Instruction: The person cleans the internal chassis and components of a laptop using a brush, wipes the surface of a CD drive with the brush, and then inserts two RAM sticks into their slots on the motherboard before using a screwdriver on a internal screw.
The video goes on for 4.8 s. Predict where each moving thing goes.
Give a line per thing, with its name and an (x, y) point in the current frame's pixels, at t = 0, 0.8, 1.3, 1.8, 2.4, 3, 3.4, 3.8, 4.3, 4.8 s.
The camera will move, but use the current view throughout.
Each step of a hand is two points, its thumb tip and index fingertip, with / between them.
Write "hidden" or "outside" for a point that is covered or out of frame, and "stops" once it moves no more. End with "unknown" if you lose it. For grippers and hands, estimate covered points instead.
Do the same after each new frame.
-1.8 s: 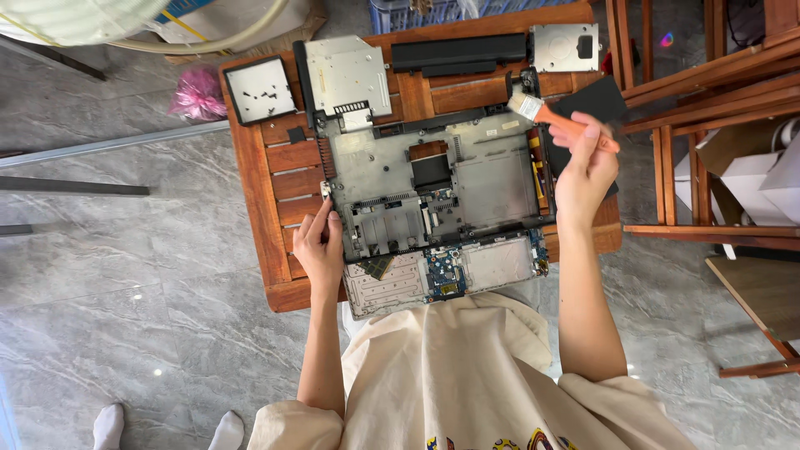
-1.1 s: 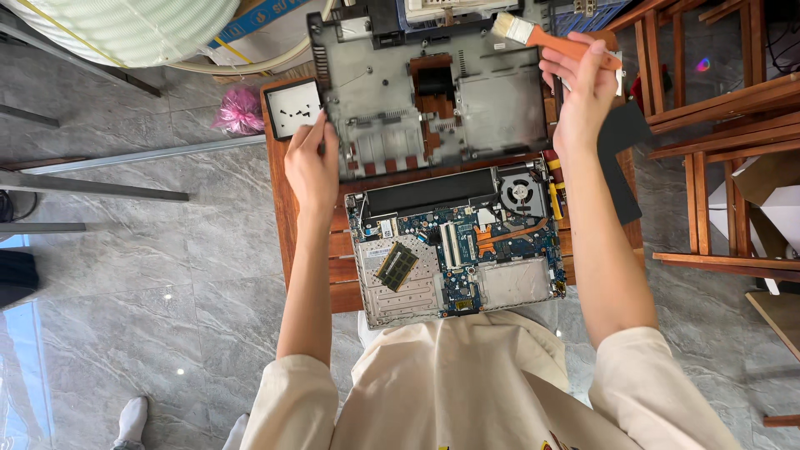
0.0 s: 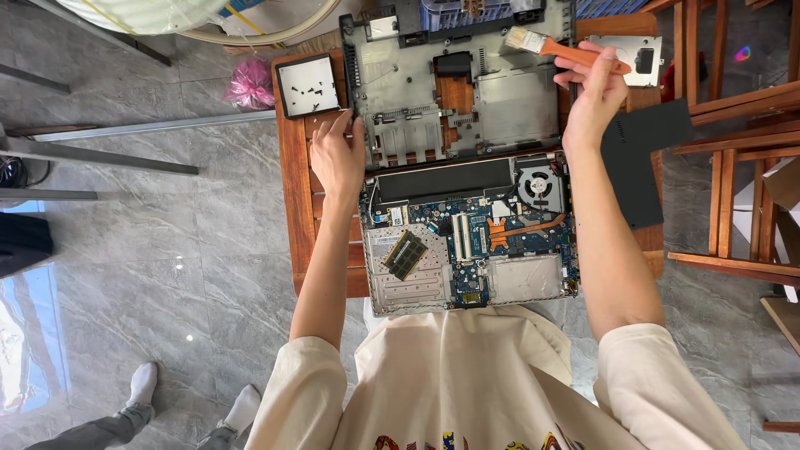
orange-handled paintbrush: (566, 53) (582, 55) (580, 58) (584, 55) (583, 52) (593, 70) (455, 159) (453, 148) (440, 153) (496, 139)
silver CD drive: (365, 86) (365, 86) (365, 86) (330, 22) outside hidden (379, 222) (361, 259) (359, 277) (370, 262)
left hand: (357, 121)/(349, 114) (351, 126)/(347, 119) (323, 50)/(327, 47) (354, 68)/(348, 58) outside (225, 54)/(260, 45) (372, 163)/(373, 131) (370, 172)/(375, 140) (367, 171)/(373, 139) (351, 172)/(356, 140)
right hand: (606, 56)/(571, 51) (616, 57)/(568, 66) (614, 58)/(569, 67) (621, 52)/(592, 53) (617, 51)/(585, 53) (633, 75)/(602, 66) (483, 156)/(456, 150) (476, 138)/(456, 144) (462, 146)/(444, 149) (516, 138)/(498, 136)

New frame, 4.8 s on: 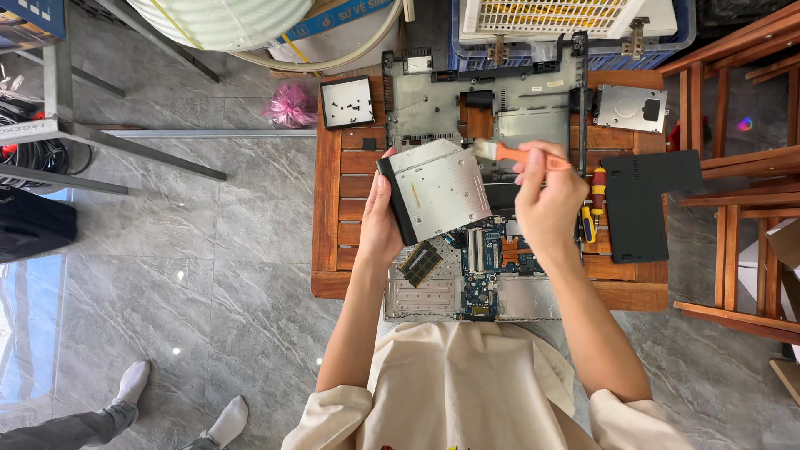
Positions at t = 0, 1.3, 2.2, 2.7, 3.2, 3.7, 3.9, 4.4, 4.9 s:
orange-handled paintbrush: (518, 155) (439, 218) (503, 169) (454, 208) (490, 194) (450, 227) (515, 203) (471, 231) (534, 207)
silver CD drive: (434, 190) (444, 178) (438, 181) (435, 179) (432, 177) (429, 169) (423, 169) (421, 172) (434, 176)
left hand: (383, 177)/(390, 152) (394, 164)/(404, 137) (391, 165)/(398, 139) (385, 166)/(390, 140) (383, 166)/(389, 141) (378, 161)/(382, 135) (374, 162)/(378, 135) (368, 166)/(386, 155) (379, 167)/(392, 168)
right hand: (535, 156)/(519, 153) (432, 240)/(425, 224) (509, 176)/(500, 166) (467, 214)/(451, 206) (496, 197)/(478, 189) (469, 232)/(450, 226) (532, 212)/(514, 200) (492, 236)/(475, 228) (560, 218)/(540, 200)

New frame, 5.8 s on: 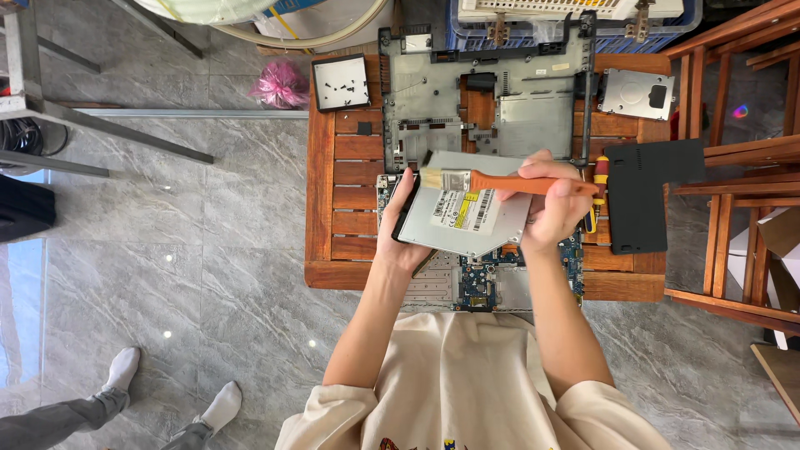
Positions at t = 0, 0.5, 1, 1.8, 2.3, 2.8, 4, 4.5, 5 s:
orange-handled paintbrush: (508, 184) (471, 166) (465, 162) (470, 181) (436, 191) (478, 164) (521, 163) (485, 181) (453, 202)
silver CD drive: (465, 202) (454, 179) (450, 172) (443, 168) (443, 162) stops
left hand: (414, 168)/(444, 168) (406, 162)/(413, 141) (397, 166)/(401, 140) (390, 157)/(395, 126) (387, 152)/(397, 127) (389, 153)/(396, 122) (388, 155)/(392, 125) (388, 156)/(392, 125) (389, 150)/(391, 118)
right hand: (562, 179)/(536, 172) (494, 174)/(475, 162) (483, 168)/(463, 156) (485, 186)/(469, 172) (438, 202)/(425, 184) (501, 173)/(482, 164) (539, 169)/(524, 158) (500, 182)/(474, 175) (474, 208)/(458, 199)

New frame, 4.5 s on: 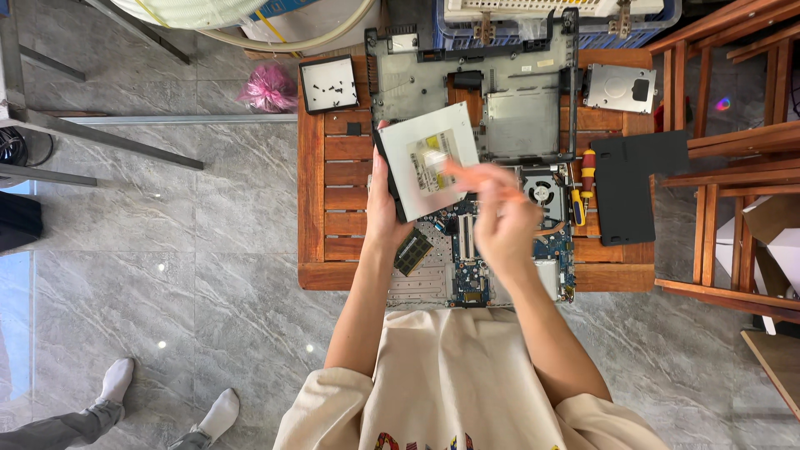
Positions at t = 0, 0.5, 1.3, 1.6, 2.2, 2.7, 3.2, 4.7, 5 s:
orange-handled paintbrush: (472, 177) (442, 200) (450, 216) (464, 218) (491, 203) (495, 164) (508, 159) (486, 238) (463, 261)
silver CD drive: (428, 161) (429, 156) (426, 157) (421, 155) (423, 172) (430, 170) (430, 173) (414, 178) (416, 168)
left hand: (377, 156)/(380, 125) (377, 150)/(379, 118) (374, 153)/(376, 126) (366, 149)/(377, 127) (374, 157)/(380, 128) (378, 155)/(385, 128) (380, 157)/(389, 129) (386, 164)/(397, 175) (384, 164)/(398, 173)
right hand: (487, 178)/(462, 172) (463, 205)/(447, 197) (476, 208)/(448, 211) (485, 217)/(463, 213) (489, 207)/(479, 196) (502, 181)/(490, 165) (532, 164)/(507, 152) (520, 275)/(494, 243) (480, 282)/(469, 271)

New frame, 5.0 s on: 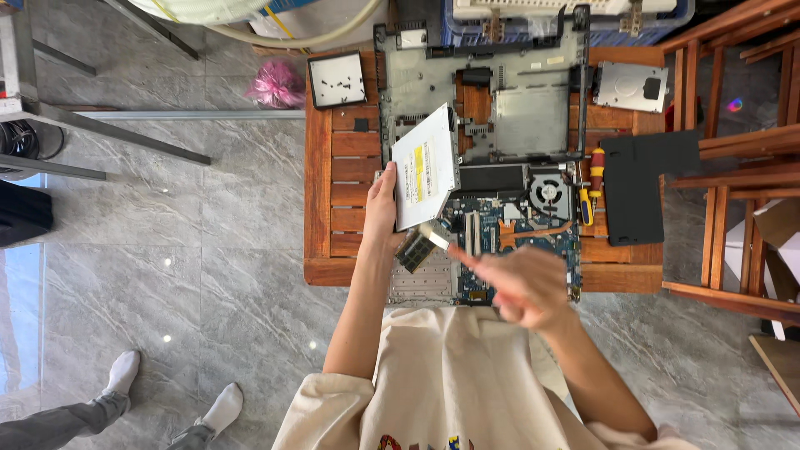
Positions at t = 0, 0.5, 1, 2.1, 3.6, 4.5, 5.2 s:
orange-handled paintbrush: (472, 262) (462, 257) (551, 225) (510, 200) (478, 240) (620, 220) (620, 229)
silver CD drive: (425, 169) (426, 155) (427, 138) (434, 142) (424, 168) (313, 210) (333, 203)
left hand: (394, 164)/(407, 174) (393, 162)/(409, 170) (415, 174)/(415, 178) (421, 171)/(425, 158) (418, 191)/(415, 177) (316, 227)/(285, 235) (340, 218)/(301, 229)
right hand: (489, 283)/(478, 272) (480, 272)/(467, 252) (584, 257)/(559, 226) (535, 233)/(520, 211) (507, 277)/(486, 255) (634, 253)/(635, 231) (615, 252)/(621, 237)

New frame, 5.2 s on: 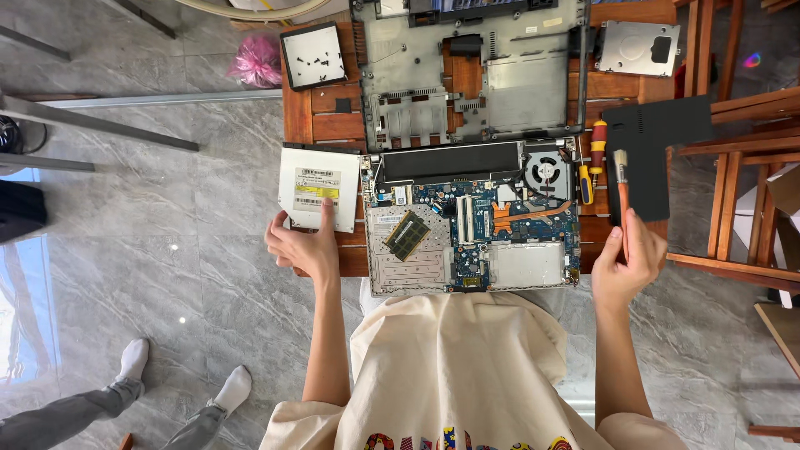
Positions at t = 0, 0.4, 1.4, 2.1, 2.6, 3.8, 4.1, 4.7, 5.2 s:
orange-handled paintbrush: (624, 204) (616, 190) stops
green RAM stick: (410, 238) (410, 238) (451, 242) (512, 219) (505, 222) (496, 239) (491, 233) (481, 254) (514, 233)
green RAM stick: (402, 233) (402, 233) (402, 233) (406, 224) (403, 225) (451, 232) (463, 238) (459, 251) (447, 243)
left hand: (327, 202)/(287, 216) (374, 235)/(365, 232) (432, 254)/(439, 258) (399, 237)/(388, 224) (398, 243)/(386, 222) (447, 229)/(450, 211) (452, 219)/(464, 212) (467, 252)/(460, 234) (452, 237)/(446, 227)
right hand: (618, 228)/(626, 212) (602, 219)/(614, 204) (453, 255)/(449, 257) (520, 219)/(509, 218) (511, 221)/(506, 226) (491, 247)/(490, 242) (492, 236)/(501, 249) (475, 265)/(478, 256) (517, 231)/(512, 228)

